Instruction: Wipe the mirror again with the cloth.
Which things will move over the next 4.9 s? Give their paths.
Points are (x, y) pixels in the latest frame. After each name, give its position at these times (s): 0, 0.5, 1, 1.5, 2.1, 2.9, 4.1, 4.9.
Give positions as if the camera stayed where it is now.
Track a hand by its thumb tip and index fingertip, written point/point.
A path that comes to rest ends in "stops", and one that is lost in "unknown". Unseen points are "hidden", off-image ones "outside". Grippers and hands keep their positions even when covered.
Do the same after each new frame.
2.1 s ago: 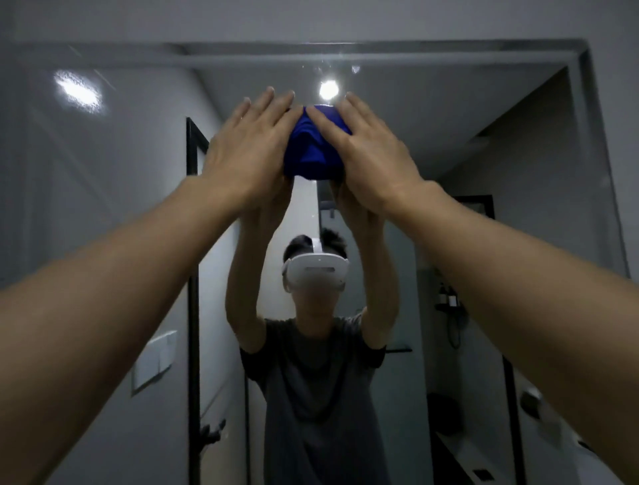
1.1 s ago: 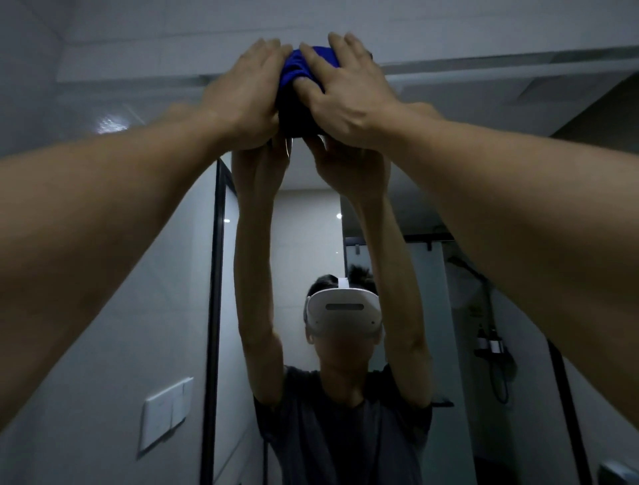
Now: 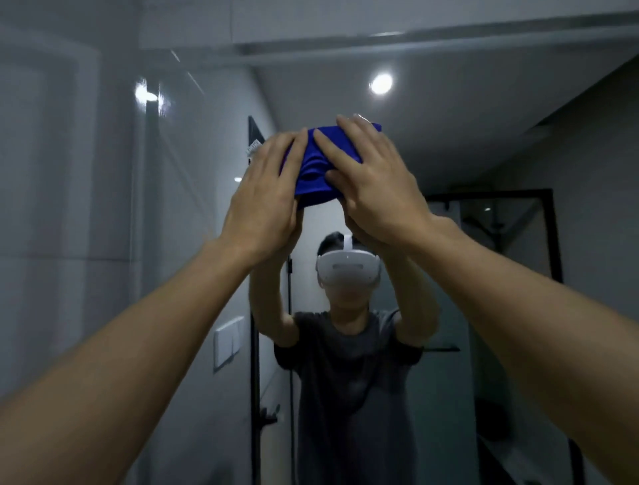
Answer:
blue cloth: (319, 164) (335, 364) outside outside outside (263, 172) (172, 86) (158, 196)
left hand: (301, 190)/(298, 133) (300, 398)/(312, 353) outside outside outside (242, 193)/(245, 147) (147, 112)/(139, 63) (136, 218)/(132, 173)
right hand: (331, 172)/(323, 131) (364, 388)/(342, 342) outside outside outside (295, 195)/(270, 148) (191, 110)/(163, 45) (172, 227)/(154, 174)

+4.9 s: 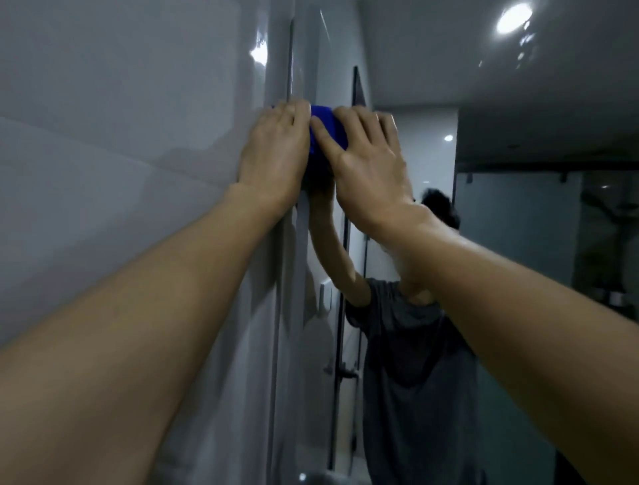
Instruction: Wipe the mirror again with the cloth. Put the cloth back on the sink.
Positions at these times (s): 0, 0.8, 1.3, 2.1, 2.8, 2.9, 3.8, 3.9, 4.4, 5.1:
blue cloth: (321, 138) (308, 386) outside outside hidden hidden hidden hidden hidden hidden
left hand: (297, 160)/(297, 113) (278, 398)/(285, 380) outside outside unknown
right hand: (332, 170)/(321, 113) (329, 414)/(309, 380) outside outside unknown

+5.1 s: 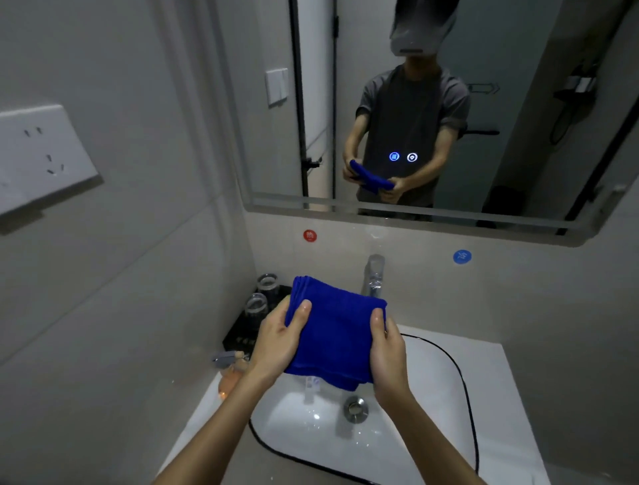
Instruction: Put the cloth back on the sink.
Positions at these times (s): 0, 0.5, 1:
blue cloth: (334, 333) (224, 403) (199, 456)
left hand: (308, 299)/(316, 304) (197, 365)/(204, 367) (183, 419)/(187, 427)
right hand: (377, 307)/(363, 308) (258, 372)/(256, 376) (222, 439)/(223, 430)

